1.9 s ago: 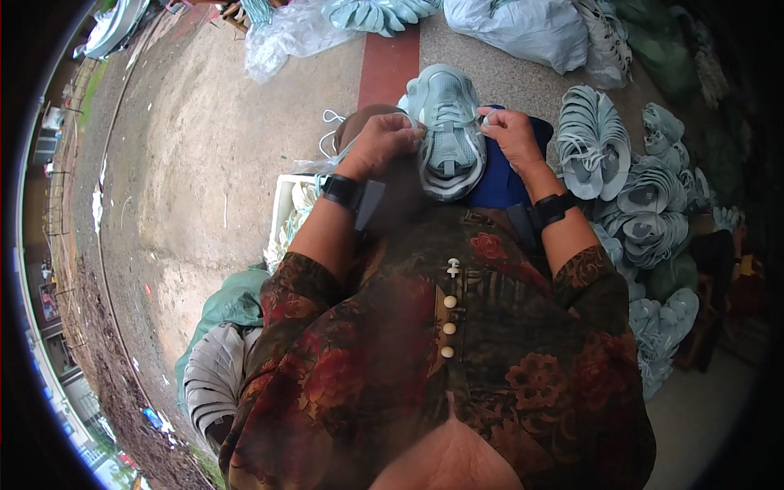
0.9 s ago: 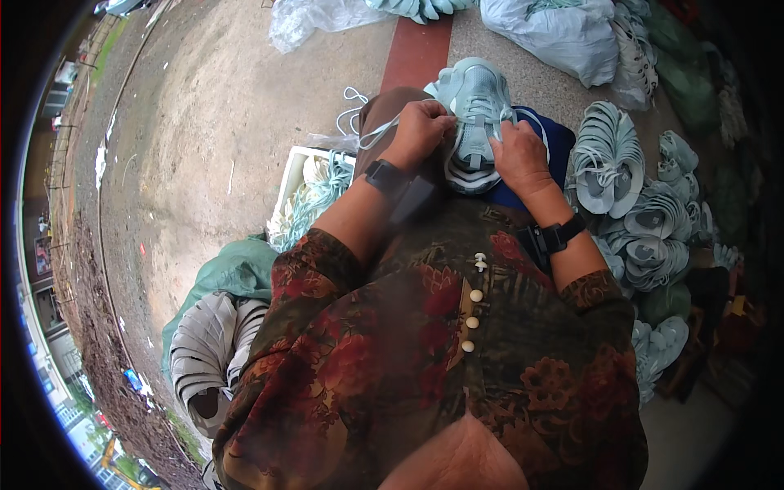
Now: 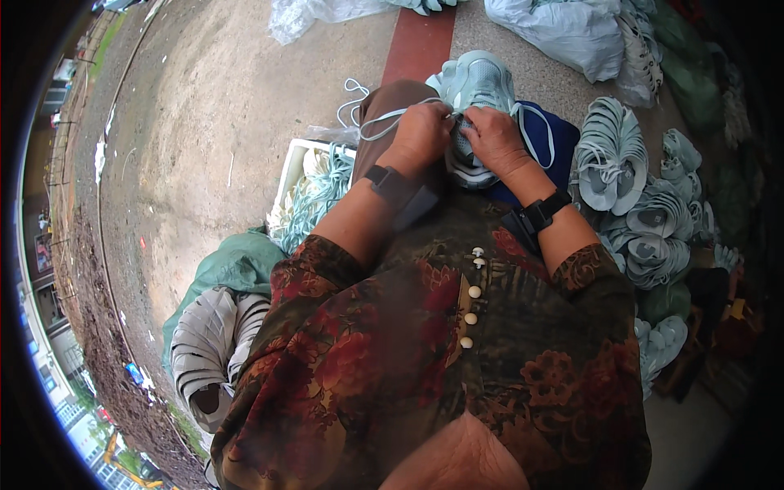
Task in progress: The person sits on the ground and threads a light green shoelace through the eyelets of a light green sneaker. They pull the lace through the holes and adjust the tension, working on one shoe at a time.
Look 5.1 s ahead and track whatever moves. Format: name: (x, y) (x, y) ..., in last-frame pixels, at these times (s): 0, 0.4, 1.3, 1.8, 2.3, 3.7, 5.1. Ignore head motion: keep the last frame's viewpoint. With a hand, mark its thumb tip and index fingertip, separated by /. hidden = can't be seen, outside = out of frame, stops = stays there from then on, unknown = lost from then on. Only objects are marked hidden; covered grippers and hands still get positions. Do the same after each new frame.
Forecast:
light green shoelace: (468, 108) (478, 106) (497, 112) (489, 116) (472, 111) (482, 125) (482, 121)
left hand: (451, 122)/(448, 120) (446, 120)/(447, 117) (491, 125)/(491, 122) (468, 170)/(464, 166) (478, 165)/(481, 158) (390, 131)/(392, 127) (448, 131)/(441, 137)
right hand: (466, 127)/(470, 120) (471, 138)/(470, 137) (508, 128)/(510, 128) (508, 128)/(513, 131) (473, 138)/(464, 128) (553, 149)/(552, 146) (513, 132)/(521, 138)

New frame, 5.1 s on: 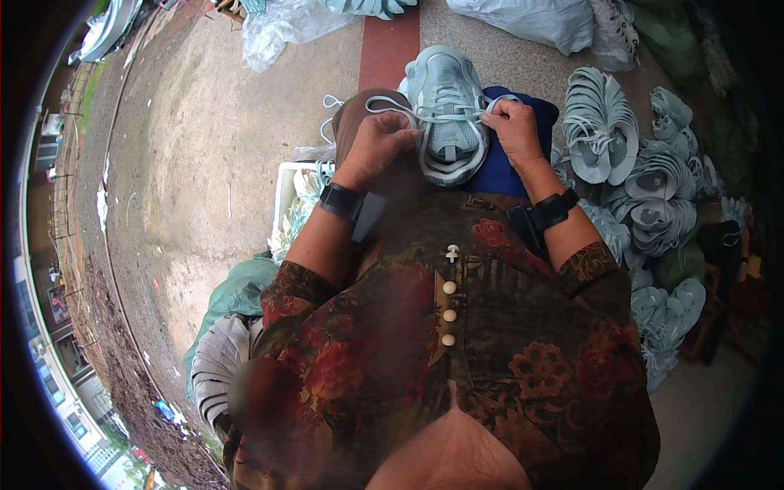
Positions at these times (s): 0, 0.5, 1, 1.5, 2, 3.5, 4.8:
light green sneaker upper: (448, 118) (448, 117) (446, 116) (449, 115) (446, 110) (449, 111) (556, 82)
light green shoelace: (450, 115) (448, 116) (445, 115) (449, 114) (445, 108) (469, 115) hidden
stack of light green sneaker uppers: (442, 130) (442, 130) (442, 130) (442, 130) (442, 130) (442, 130) (452, 112)
left hand: (417, 132)/(411, 139) (413, 130)/(407, 137) (416, 124)/(414, 132) (423, 126)/(420, 129) (430, 131)/(421, 127) (455, 140)/(448, 139) (426, 150)/(430, 139)
right hand: (484, 120)/(493, 125) (479, 120)/(492, 122) (477, 123)/(485, 123) (482, 125)/(487, 127) (443, 125)/(444, 126) (479, 127)/(484, 129) (555, 119)/(563, 95)

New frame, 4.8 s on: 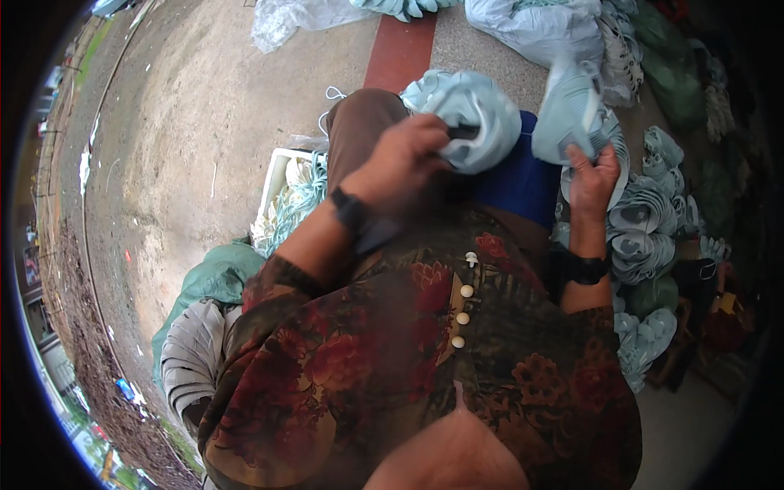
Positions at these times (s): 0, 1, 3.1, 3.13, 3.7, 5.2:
light green shoelace: hidden hidden hidden hidden (305, 193) (453, 120)
left hand: (438, 158)/(444, 148) (475, 184)/(474, 176) (315, 209)/(313, 207) (317, 210)/(314, 209) (303, 190)/(304, 195) (468, 118)/(464, 114)
right hand: (566, 147)/(575, 126) (571, 181)/(573, 145) (551, 142)/(551, 153) (552, 142)/(552, 153) (543, 141)/(543, 150) (459, 119)/(460, 118)

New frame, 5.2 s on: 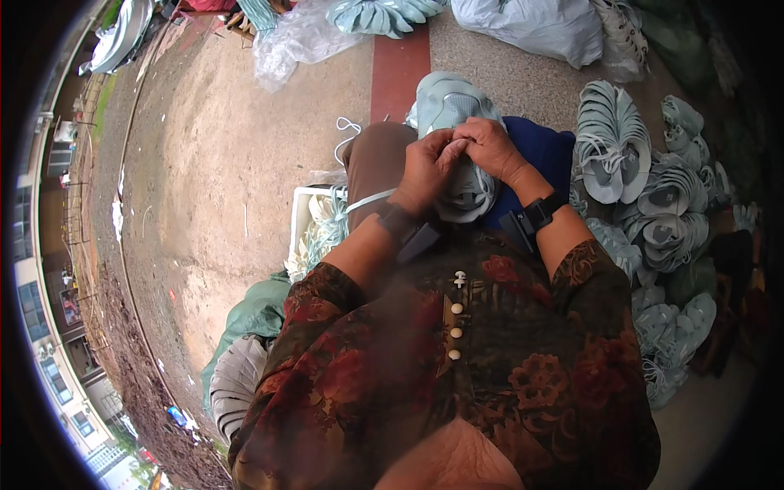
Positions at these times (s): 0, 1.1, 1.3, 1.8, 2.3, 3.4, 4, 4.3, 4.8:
light green shoelace: (451, 145) (444, 130) (447, 128) (443, 127) (446, 127) (458, 123) stops
left hand: (464, 142)/(461, 137) (439, 134)/(438, 130) (443, 125)/(438, 127) (440, 126)/(435, 127) (440, 127)/(436, 126) (458, 128)/(451, 121) (416, 131)/(414, 126) (344, 151)/(342, 149) (255, 214)/(255, 213)
right hand: (457, 142)/(459, 141) (461, 126)/(465, 123) (462, 125)/(467, 122) (452, 128)/(459, 124) (459, 128)/(460, 120) (471, 122)/(469, 119) (488, 124)/(484, 119) (557, 115)/(559, 123) (722, 228)/(722, 232)

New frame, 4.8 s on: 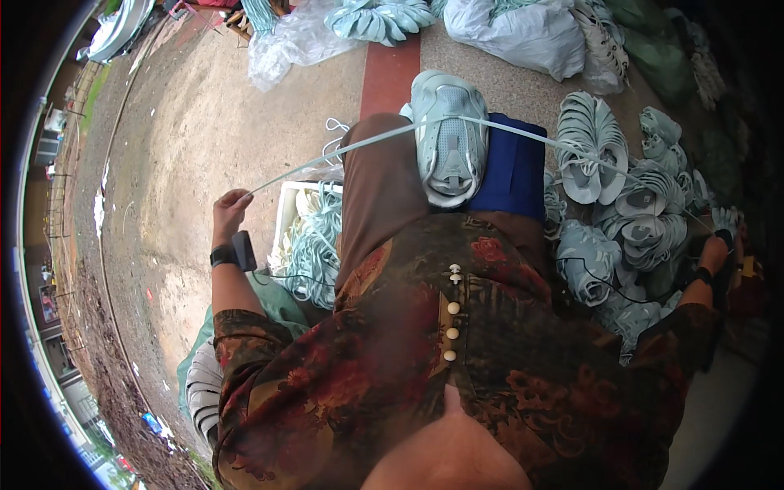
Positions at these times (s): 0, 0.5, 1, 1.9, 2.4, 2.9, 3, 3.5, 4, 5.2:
light green shoelace: (450, 118) (449, 117) (449, 120) (441, 119) (461, 118) (466, 123) (466, 123) (465, 121) (456, 118) (439, 114)
left hand: (250, 195)/(250, 195) (227, 247)/(226, 248) (276, 260)/(270, 267) (309, 219)/(307, 216) (461, 129)/(457, 127) (465, 135)/(452, 129) (464, 134)/(452, 128) (455, 128)/(450, 128) (462, 163)/(455, 162) (436, 114)/(432, 109)
right hand: (705, 227)/(705, 231) (509, 140)/(509, 142) (472, 111)/(476, 115) (468, 118)/(476, 117) (470, 125)/(470, 123) (474, 127)/(475, 128) (472, 125)/(473, 126) (477, 124)/(474, 126) (478, 124)/(479, 124) (449, 134)/(448, 115)

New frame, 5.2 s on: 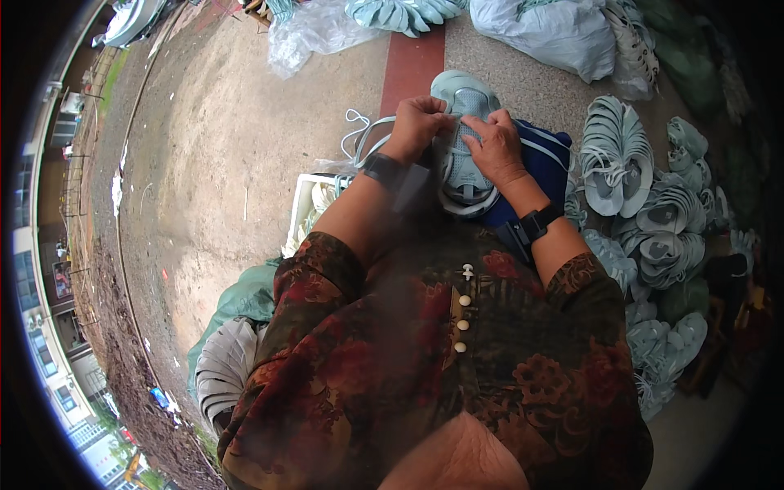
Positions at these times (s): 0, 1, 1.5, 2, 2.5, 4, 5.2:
light green sneaker upper: (466, 142) (467, 143) (467, 143) (466, 145) (465, 145) (477, 175) (465, 145)
light green shoelace: (456, 118) (460, 119) (459, 120) (453, 130) (448, 132) (479, 169) (651, 226)
left hand: (452, 118)/(449, 112) (458, 118)/(444, 117) (457, 129)/(451, 123) (453, 134)/(454, 129) (448, 133)/(445, 130) (475, 172)/(479, 156) (466, 175)/(466, 161)
right hand: (465, 140)/(465, 119) (467, 127)/(470, 125) (468, 126)/(467, 125) (466, 130)/(465, 129) (450, 141)/(457, 147) (482, 175)/(482, 188) unknown

